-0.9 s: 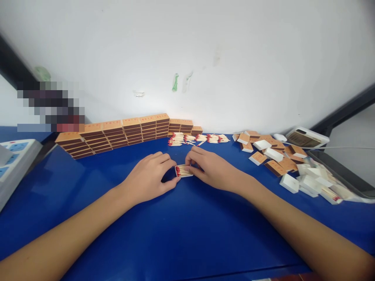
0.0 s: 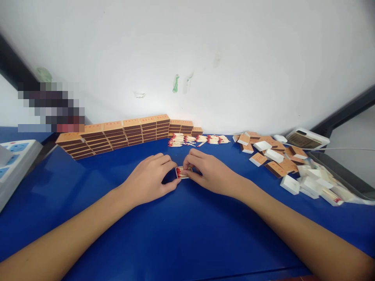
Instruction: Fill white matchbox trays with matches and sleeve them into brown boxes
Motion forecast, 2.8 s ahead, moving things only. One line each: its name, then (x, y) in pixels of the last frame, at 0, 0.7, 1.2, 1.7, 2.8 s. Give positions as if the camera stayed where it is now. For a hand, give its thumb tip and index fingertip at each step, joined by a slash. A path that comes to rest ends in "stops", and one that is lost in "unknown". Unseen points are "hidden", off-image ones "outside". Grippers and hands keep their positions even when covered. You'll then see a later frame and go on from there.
white matchbox tray: (184, 173) (184, 172) (184, 168) (179, 155) (185, 159)
brown matchbox sleeve: (197, 130) (197, 130) (198, 129) (205, 136) (200, 155)
left hand: (179, 178)/(176, 171) (179, 177)/(176, 171) (178, 174)/(176, 166) (173, 162)/(170, 155) (178, 167)/(177, 157)
right hand: (185, 171)/(187, 172) (186, 167)/(189, 168) (201, 126)/(207, 133) (210, 128)/(215, 139) (202, 151)/(204, 151)

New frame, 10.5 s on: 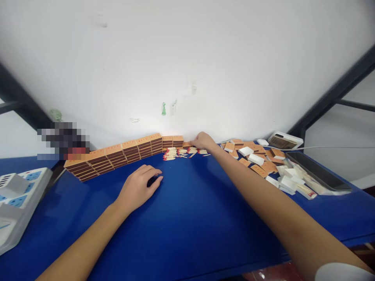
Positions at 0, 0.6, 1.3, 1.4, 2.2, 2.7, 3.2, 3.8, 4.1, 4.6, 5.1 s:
brown matchbox sleeve: (188, 144) (189, 149) (163, 179) (162, 179) hidden hidden hidden hidden hidden hidden hidden
white matchbox tray: (246, 151) (246, 151) hidden hidden (185, 182) (182, 184) (177, 182) stops
small bunch of red-tipped matches: hidden hidden hidden hidden hidden hidden (184, 154) (188, 173) stops
left hand: (161, 177)/(162, 175) (164, 179)/(164, 171) (163, 183)/(161, 178) (161, 183)/(159, 177) (176, 196)/(177, 176) (180, 196)/(180, 183) (172, 189)/(176, 180) stops
right hand: (189, 144)/(194, 145) (189, 145)/(200, 151) (239, 151)/(246, 152) (240, 152)/(245, 154) (197, 179)/(191, 185) (190, 188)/(188, 187) (183, 158)/(182, 157) (186, 170)/(190, 171) (192, 167)/(196, 170) (192, 172)/(193, 172) (192, 171)/(195, 174)

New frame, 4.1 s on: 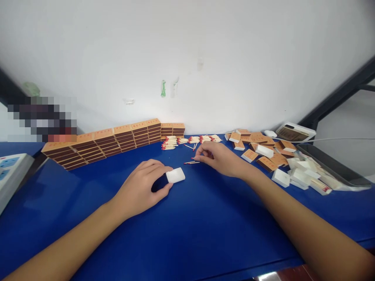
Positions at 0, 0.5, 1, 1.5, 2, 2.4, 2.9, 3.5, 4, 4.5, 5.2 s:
small bunch of red-tipped matches: (192, 162) (190, 163) (190, 163) (177, 180) (177, 181) (177, 181) (177, 181) (177, 181) hidden hidden hidden
small bunch of red-tipped matches: hidden hidden hidden hidden hidden (212, 144) (211, 147) (183, 164) (178, 178) stops
left hand: (169, 183)/(176, 172) (169, 183)/(175, 172) (169, 183)/(175, 172) (172, 184)/(177, 169) (172, 184)/(177, 170) (170, 184)/(176, 169) stops
right hand: (194, 157)/(197, 161) (193, 163)/(195, 163) (193, 162)/(196, 164) (180, 178)/(181, 179) (193, 160)/(190, 159) (210, 145)/(211, 148) (211, 145)/(212, 147) (188, 161)/(188, 163) (184, 168)/(184, 169) (200, 148)/(200, 151) (205, 151)/(206, 154)

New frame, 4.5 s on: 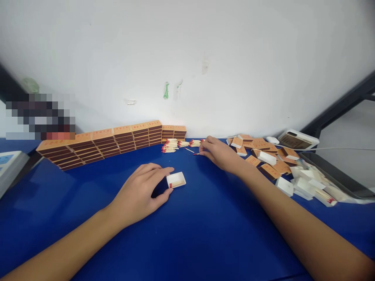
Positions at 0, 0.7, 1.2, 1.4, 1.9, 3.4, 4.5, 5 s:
small bunch of red-tipped matches: (200, 153) (201, 156) (197, 155) (182, 169) (177, 182) hidden hidden hidden
small bunch of red-tipped matches: hidden hidden hidden hidden hidden (184, 147) (177, 175) (176, 180)
right hand: (201, 151)/(201, 154) (206, 154)/(208, 158) (200, 154)/(202, 158) (189, 167)/(190, 170) (183, 175)/(184, 176) (187, 147)/(184, 148) (184, 169)/(184, 173) (183, 178)/(183, 180)

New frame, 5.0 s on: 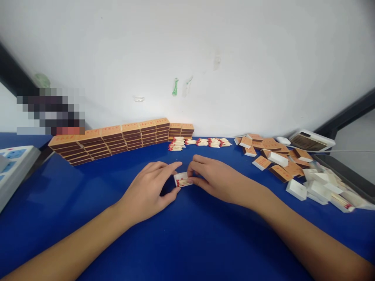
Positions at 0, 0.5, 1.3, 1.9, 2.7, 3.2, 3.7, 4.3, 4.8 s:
small bunch of red-tipped matches: hidden hidden hidden (202, 144) (205, 154) (205, 159) (207, 161) (184, 180) (184, 181)
right hand: (191, 177)/(191, 180) (192, 178)/(191, 184) (189, 171)/(190, 176) (200, 146)/(199, 143) (207, 155)/(207, 156) (207, 156)/(209, 159) (208, 161)/(211, 162) (187, 179)/(188, 184) (208, 155)/(207, 155)

